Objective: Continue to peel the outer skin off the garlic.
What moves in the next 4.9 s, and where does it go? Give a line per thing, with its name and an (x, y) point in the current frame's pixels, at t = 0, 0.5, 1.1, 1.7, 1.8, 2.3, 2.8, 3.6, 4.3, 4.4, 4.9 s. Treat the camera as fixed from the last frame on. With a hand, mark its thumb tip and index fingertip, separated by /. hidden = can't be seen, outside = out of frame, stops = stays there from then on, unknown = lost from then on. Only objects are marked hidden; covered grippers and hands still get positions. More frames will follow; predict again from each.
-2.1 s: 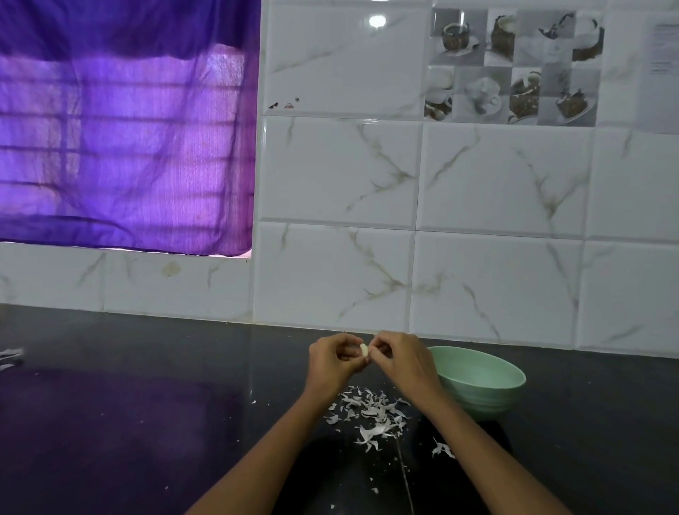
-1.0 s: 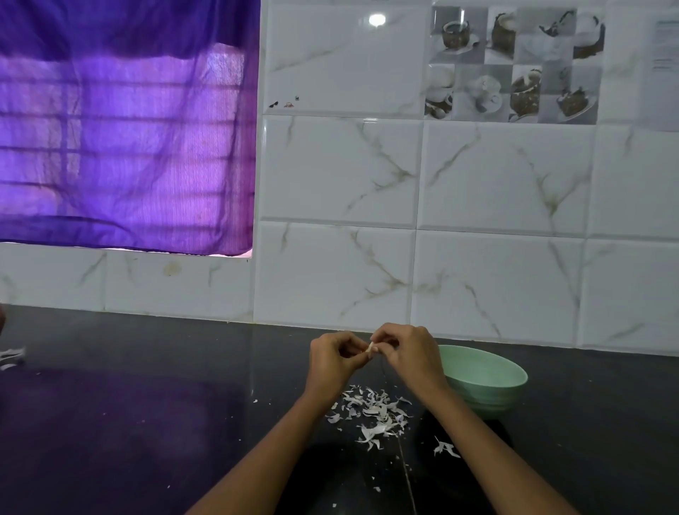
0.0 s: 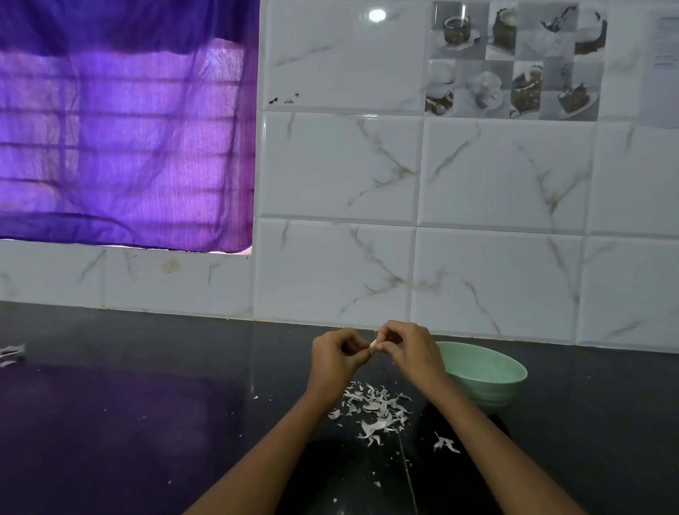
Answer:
left hand: (375, 350)/(370, 351) (366, 344)/(368, 344) (361, 344)/(365, 347) (356, 341)/(363, 341) (355, 340)/(361, 340) (354, 338)/(360, 338) (356, 341)/(360, 343) (355, 342)/(359, 346) (354, 337)/(358, 345) (355, 337)/(360, 347) (363, 337)/(369, 343)
right hand: (372, 347)/(377, 348) (371, 340)/(369, 342) (359, 341)/(368, 347) (372, 340)/(371, 342) (384, 340)/(371, 331) (364, 339)/(369, 316) (364, 354)/(362, 326) (363, 353)/(358, 346) (361, 349)/(366, 341) (355, 353)/(360, 341) (373, 333)/(366, 339)

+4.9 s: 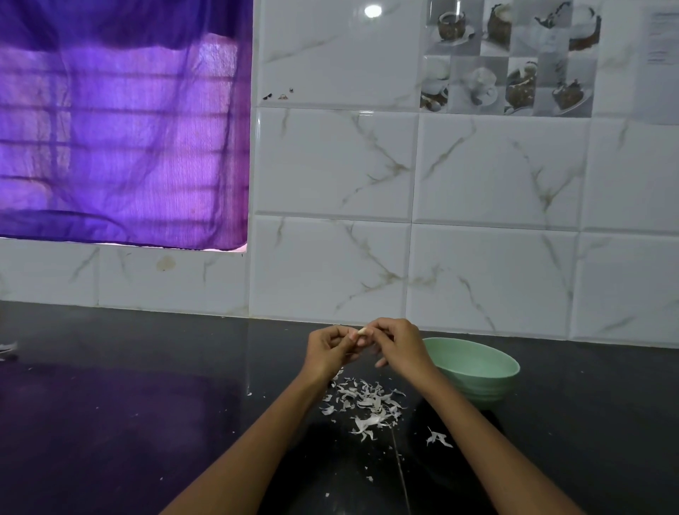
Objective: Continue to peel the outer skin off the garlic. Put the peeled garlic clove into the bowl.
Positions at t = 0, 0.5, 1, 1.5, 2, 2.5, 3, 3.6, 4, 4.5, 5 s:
light green bowl: (471, 372) (471, 372) (471, 372) (471, 372) (471, 372) (471, 372) (471, 372) (471, 372) (464, 374) (487, 376) (483, 372)
left hand: (357, 333)/(363, 339) (340, 334)/(345, 324) (360, 341)/(362, 338) (361, 347)/(365, 334) (344, 325)/(344, 320) (352, 303)/(348, 263) (328, 303)/(346, 260) (313, 306)/(355, 313) (433, 364)/(427, 370) (451, 363)/(450, 377) (344, 369)/(342, 360)
right hand: (367, 329)/(360, 335) (367, 328)/(361, 331) (372, 317)/(368, 309) (365, 329)/(364, 330) (357, 316)/(353, 322) (354, 273)/(346, 282) (347, 257)/(355, 278) (347, 332)/(332, 327) (434, 306)/(429, 317) (464, 320)/(473, 344) (398, 316)/(396, 322)

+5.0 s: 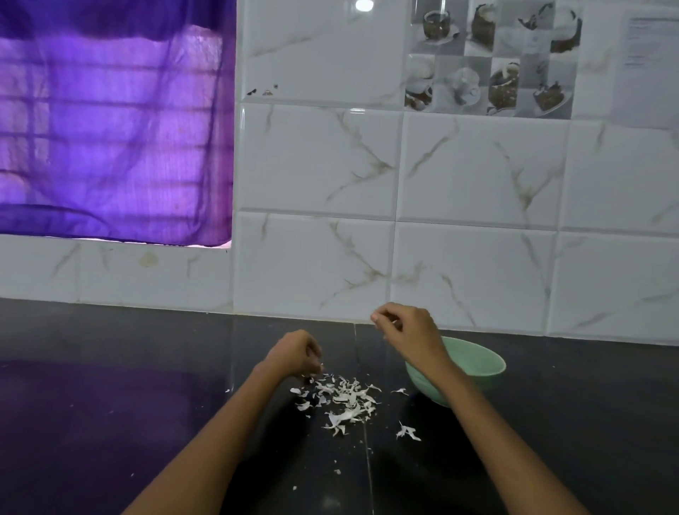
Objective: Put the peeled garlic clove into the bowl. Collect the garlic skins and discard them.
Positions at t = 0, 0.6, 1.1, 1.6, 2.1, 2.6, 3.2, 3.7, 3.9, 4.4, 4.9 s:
pile of white garlic skins: (339, 398) (339, 398) (339, 398) (338, 406) (337, 400) (337, 400) (335, 404) (337, 405) (339, 405) (341, 410) (336, 414)
left hand: (321, 368)/(320, 358) (308, 370)/(316, 375) (312, 374)/(314, 366) (326, 393)/(330, 389) (346, 354)/(344, 366) (313, 369)/(317, 353) (307, 376)/(313, 375) (307, 380)/(324, 379) (314, 376)/(326, 362) (320, 379)/(324, 376) (300, 358)/(314, 370)
right hand: (372, 315)/(371, 322) (366, 363)/(352, 368) (350, 380)/(343, 376) (362, 383)/(354, 380) (344, 366)/(344, 355) (375, 383)/(377, 377) (329, 388)/(326, 381) (343, 360)/(329, 363) (358, 357)/(352, 370) (394, 373)/(384, 406) (332, 424)/(331, 395)

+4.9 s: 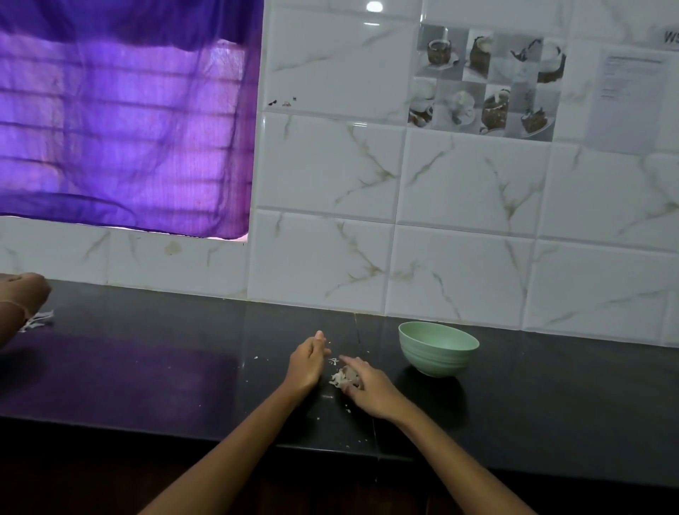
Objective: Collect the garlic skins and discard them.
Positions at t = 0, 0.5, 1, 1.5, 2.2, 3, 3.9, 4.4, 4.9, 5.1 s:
pile of white garlic skins: (345, 377) (356, 380) (356, 385) (355, 393) (342, 400) (342, 419) (330, 482) (334, 484) (338, 487) (352, 508)
left hand: (318, 332)/(328, 343) (325, 340)/(335, 352) (335, 347)/(346, 355) (325, 351)/(340, 358) outside (344, 489)/(391, 511) (196, 381)/(223, 349) unknown
right hand: (343, 382)/(341, 362) (357, 367)/(346, 362) (360, 358)/(350, 363) (368, 378)/(358, 392) (335, 384)/(327, 391) (326, 376)/(305, 395) (342, 388)/(316, 433) (315, 395)/(282, 441) (336, 395)/(305, 440) (345, 408)/(316, 463)

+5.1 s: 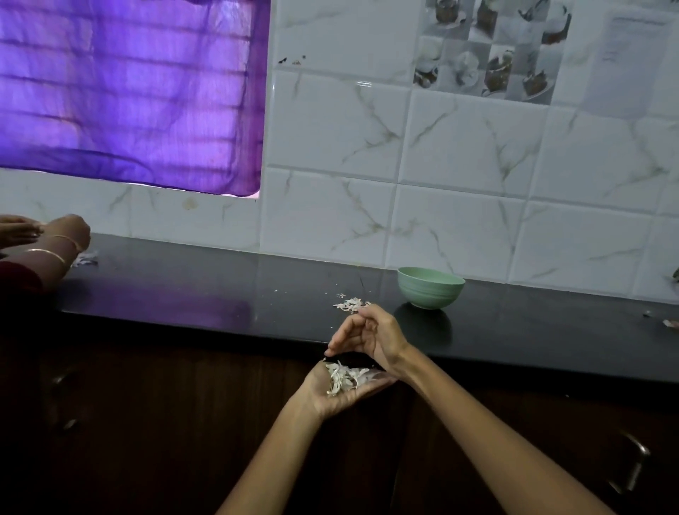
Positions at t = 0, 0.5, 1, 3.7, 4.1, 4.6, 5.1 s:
pile of white garlic skins: (360, 389) (390, 426) outside hidden hidden hidden hidden
right hand: (357, 311)/(336, 343) (424, 393)/(397, 391) (588, 510)/(549, 493) unknown

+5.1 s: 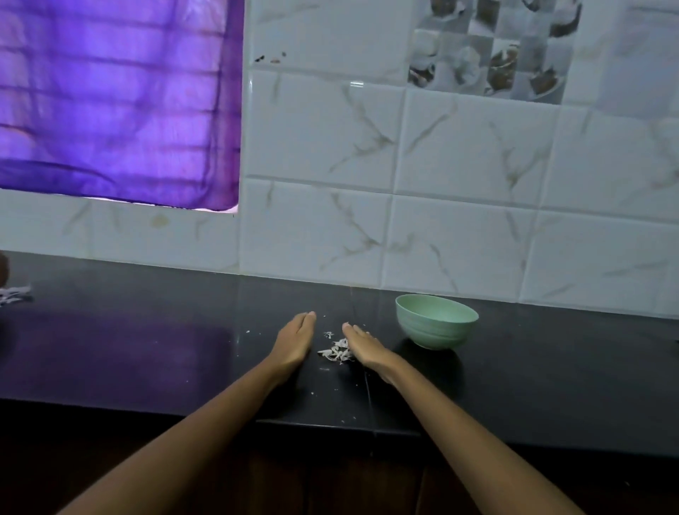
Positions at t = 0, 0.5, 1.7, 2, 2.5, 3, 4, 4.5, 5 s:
small bunch of white garlic skins: (336, 351) (338, 371) (360, 383) (356, 384) (353, 388) (354, 416) (355, 469) (365, 480) outside
left hand: (310, 314)/(317, 325) (308, 313)/(317, 321) (352, 318)/(364, 328) (301, 318)/(316, 321) (360, 475)/(400, 495) (354, 451)/(406, 478) (347, 450)/(400, 479) (355, 455)/(404, 468) outside
right hand: (345, 322)/(347, 325) (337, 342)/(312, 363) (380, 336)/(358, 340) (366, 348)/(342, 359) (360, 353)/(333, 372) (364, 375)/(331, 403) (377, 363)/(339, 399) (376, 392)/(337, 430) outside

